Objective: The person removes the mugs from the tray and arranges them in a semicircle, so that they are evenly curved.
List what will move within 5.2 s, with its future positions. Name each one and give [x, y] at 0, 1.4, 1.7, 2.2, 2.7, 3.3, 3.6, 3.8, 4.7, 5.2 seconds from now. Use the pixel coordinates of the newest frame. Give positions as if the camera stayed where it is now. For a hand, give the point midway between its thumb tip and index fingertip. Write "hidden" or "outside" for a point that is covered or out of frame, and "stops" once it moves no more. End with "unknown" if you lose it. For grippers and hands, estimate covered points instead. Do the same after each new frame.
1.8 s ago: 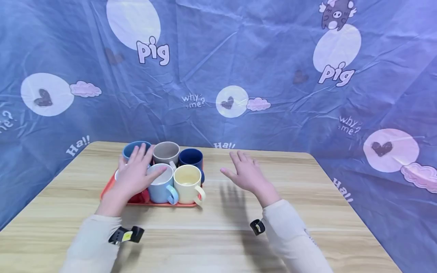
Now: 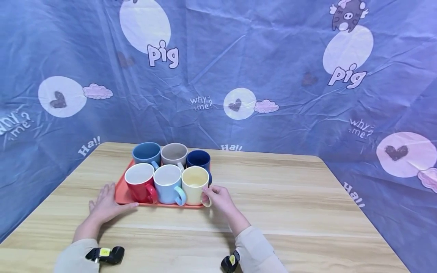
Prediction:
cream mug: [195, 185] [195, 185] [195, 185] [197, 184] [208, 183] [242, 177] [258, 175] [263, 173] [274, 161] [273, 161]
right hand: [206, 194] [207, 193] [207, 194] [211, 194] [222, 193] [254, 186] [268, 182] [273, 179] [283, 164] [282, 161]

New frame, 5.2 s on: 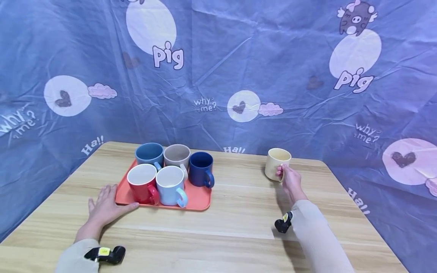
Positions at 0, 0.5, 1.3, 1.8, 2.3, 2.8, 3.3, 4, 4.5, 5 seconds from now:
right hand: [286, 165] [287, 167] [287, 167] [287, 168] [296, 166] [296, 160] [264, 159] [218, 171] [198, 183] [188, 190]

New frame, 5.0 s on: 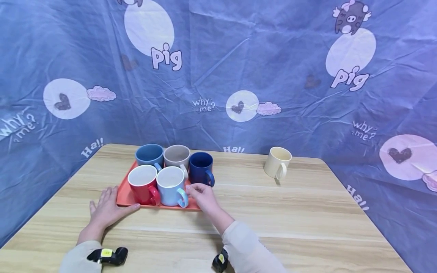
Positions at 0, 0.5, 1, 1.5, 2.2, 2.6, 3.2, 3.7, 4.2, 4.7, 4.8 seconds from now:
light blue mug: [171, 186] [171, 186] [171, 186] [171, 186] [171, 186] [177, 186] [202, 179] [221, 177] [243, 174] [251, 172] [252, 172]
right hand: [188, 190] [181, 194] [179, 195] [178, 196] [180, 196] [188, 196] [214, 191] [236, 189] [256, 184] [262, 181] [263, 180]

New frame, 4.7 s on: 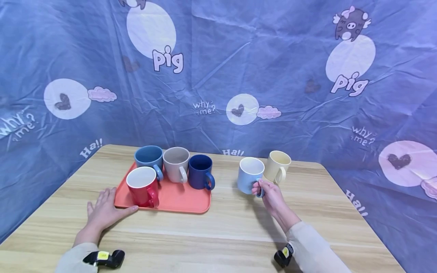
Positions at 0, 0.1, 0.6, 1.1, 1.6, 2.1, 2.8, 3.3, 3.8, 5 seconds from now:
light blue mug: [251, 175] [251, 175] [256, 172] [258, 170] stops
right hand: [262, 184] [262, 183] [265, 179] [267, 176] [268, 176] [268, 175] [273, 174] [277, 165] [263, 151] [195, 161]

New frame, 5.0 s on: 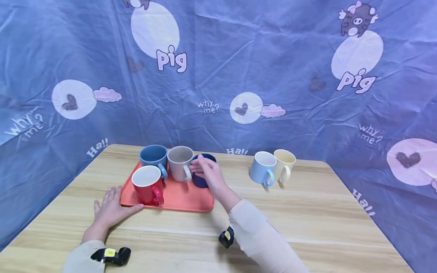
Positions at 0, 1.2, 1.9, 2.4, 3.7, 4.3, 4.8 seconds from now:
red mug: [148, 185] [148, 185] [148, 185] [148, 185] [148, 185] [151, 183] [163, 174]
right hand: [198, 160] [166, 183] [158, 185] [155, 189] [153, 192] [157, 189] [174, 181]

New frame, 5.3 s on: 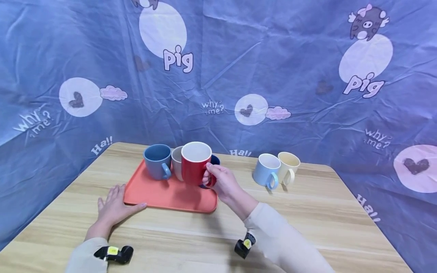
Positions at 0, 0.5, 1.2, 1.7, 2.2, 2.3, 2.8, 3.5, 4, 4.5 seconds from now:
red mug: [196, 163] [227, 157] [278, 156] [313, 161] [320, 169] [320, 170] [316, 174] [311, 178] stops
right hand: [209, 170] [242, 165] [296, 163] [333, 170] [336, 176] [336, 177] [329, 178] [322, 180] [319, 181] [318, 181]

